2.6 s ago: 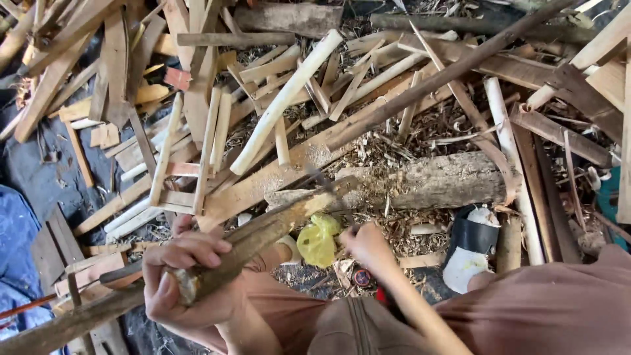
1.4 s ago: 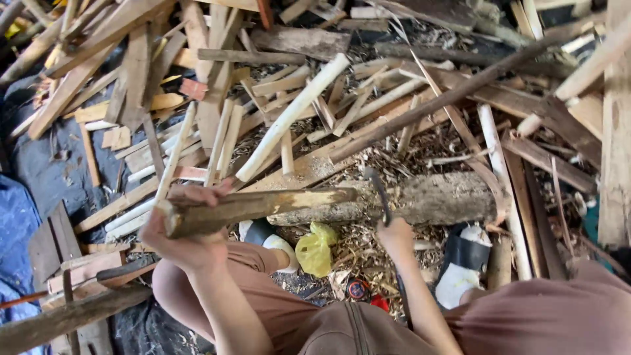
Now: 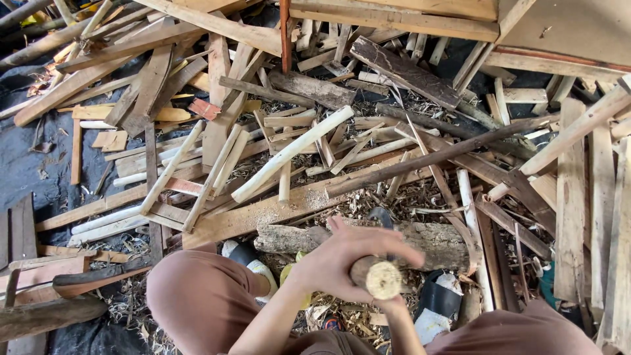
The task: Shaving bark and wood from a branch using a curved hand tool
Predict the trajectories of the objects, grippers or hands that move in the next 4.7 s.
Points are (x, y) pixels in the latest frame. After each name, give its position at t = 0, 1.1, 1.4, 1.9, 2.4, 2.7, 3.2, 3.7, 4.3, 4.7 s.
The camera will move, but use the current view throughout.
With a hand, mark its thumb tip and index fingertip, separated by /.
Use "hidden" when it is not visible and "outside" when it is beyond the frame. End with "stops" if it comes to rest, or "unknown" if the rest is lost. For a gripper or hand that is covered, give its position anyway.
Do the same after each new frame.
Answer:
short thick branch: (373, 274) (292, 225) (291, 232) (289, 229) (297, 231) (297, 229) (277, 232) (271, 228) (290, 236) (325, 233)
curved dark billhook knife: (385, 221) (390, 242) (389, 243) (322, 248) (349, 244) (330, 245) (357, 248) (357, 252) (379, 249) (350, 251)
left hand: (395, 297)/(413, 259) (268, 200)/(254, 201) (246, 208)/(240, 210) (260, 212)/(238, 211) (273, 219)/(255, 221) (267, 222)/(255, 222) (245, 220)/(232, 218) (237, 234)/(236, 214) (273, 224)/(280, 221) (306, 218)/(291, 193)
right hand: (354, 267)/(358, 244) (387, 262)/(393, 263) (385, 260)/(382, 258) (327, 283)/(321, 289) (346, 264)/(342, 284) (333, 269)/(332, 296) (355, 268)/(355, 285) (367, 257)/(341, 269) (394, 280)/(366, 279) (368, 273)/(340, 294)

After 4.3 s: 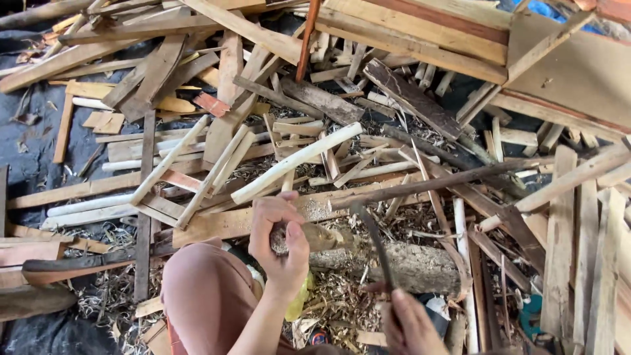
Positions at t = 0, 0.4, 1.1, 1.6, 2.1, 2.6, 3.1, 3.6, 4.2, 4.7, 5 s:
short thick branch: (314, 238) (355, 238) (371, 240) (362, 234) (340, 233) (343, 235) (341, 232) (349, 237) (370, 247) (368, 244) (358, 251)
curved dark billhook knife: (383, 261) (359, 260) (336, 254) (348, 250) (356, 251) (343, 262) (359, 261) (351, 263) (362, 258) (357, 255) (383, 259)
left hand: (299, 224)/(302, 221) (339, 220)/(324, 193) (334, 238)/(304, 192) (313, 225)/(302, 181) (289, 230)/(279, 225) (299, 232)/(293, 228) (304, 227)/(299, 222) (320, 240)/(314, 233) (351, 263)/(347, 256) (344, 259)/(341, 253) (331, 262)/(328, 267)
right hand: (396, 294)/(366, 290) (376, 284)/(345, 303) (353, 300)/(346, 332) (357, 278)/(350, 310) (367, 286)/(363, 317) (367, 324)/(351, 308) (382, 319)/(361, 344) (365, 306)/(359, 336) (374, 274)/(358, 241) (364, 278)/(355, 246) (380, 279)/(384, 251)

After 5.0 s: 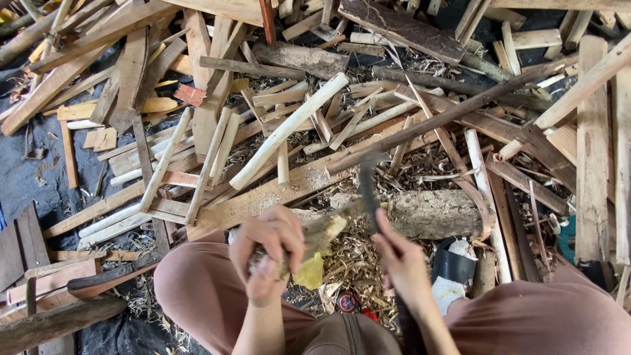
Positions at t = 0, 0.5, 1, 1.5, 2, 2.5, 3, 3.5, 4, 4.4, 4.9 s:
short thick branch: (314, 237) (301, 226) (297, 219) (296, 210) (292, 210) (286, 213) (288, 220) (292, 218) (290, 219) (287, 208) (290, 207)
curved dark billhook knife: (376, 222) (329, 247) (340, 241) (360, 243) (349, 236) (351, 228) (340, 233) (343, 229) (357, 229) (338, 233) (318, 237)
left hand: (281, 257)/(285, 259) (246, 238)/(251, 232) (220, 236)/(233, 226) (244, 201)/(253, 193) (242, 197)/(255, 191) (238, 200)/(255, 177) (249, 220)/(266, 200) (234, 220)/(253, 202) (222, 224)/(245, 200) (207, 211)/(226, 195) (214, 214)/(229, 192)
right hand: (375, 244)/(376, 213) (354, 287)/(334, 254) (352, 280)/(339, 246) (368, 263)/(358, 240) (358, 267)/(346, 240) (358, 275)/(357, 267) (350, 281)/(348, 269) (346, 262)/(340, 273) (359, 255)/(355, 270) (340, 261)/(337, 275) (335, 285)/(331, 280)

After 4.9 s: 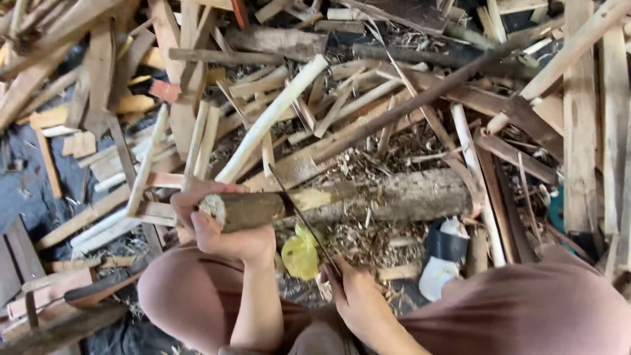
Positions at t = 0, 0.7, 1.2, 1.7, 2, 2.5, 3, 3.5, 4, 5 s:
short thick branch: (276, 206) (266, 206) (268, 197) (252, 206) (236, 212) (242, 208) (244, 208) (248, 206) (253, 206) (323, 193)
curved dark billhook knife: (312, 232) (323, 226) (349, 215) (314, 214) (343, 212) (311, 229) (327, 227) (347, 212) (328, 215) (394, 230)
left hand: (196, 219)/(212, 195) (183, 219)/(197, 198) (207, 168)/(237, 171) (208, 183)/(207, 181) (188, 202)/(204, 199) (178, 203)/(198, 191) (178, 196)/(198, 188) (178, 206)/(203, 195) (166, 211)/(200, 200) (309, 111)/(330, 108)
right hand: (331, 278)/(327, 273) (331, 257)/(329, 269) (347, 232)/(353, 248) (324, 249)/(326, 265) (341, 232)/(357, 265) (320, 270)/(338, 287) (334, 263)/(340, 282) (347, 237)/(348, 250) (329, 250)/(333, 262) (390, 243)/(393, 251)

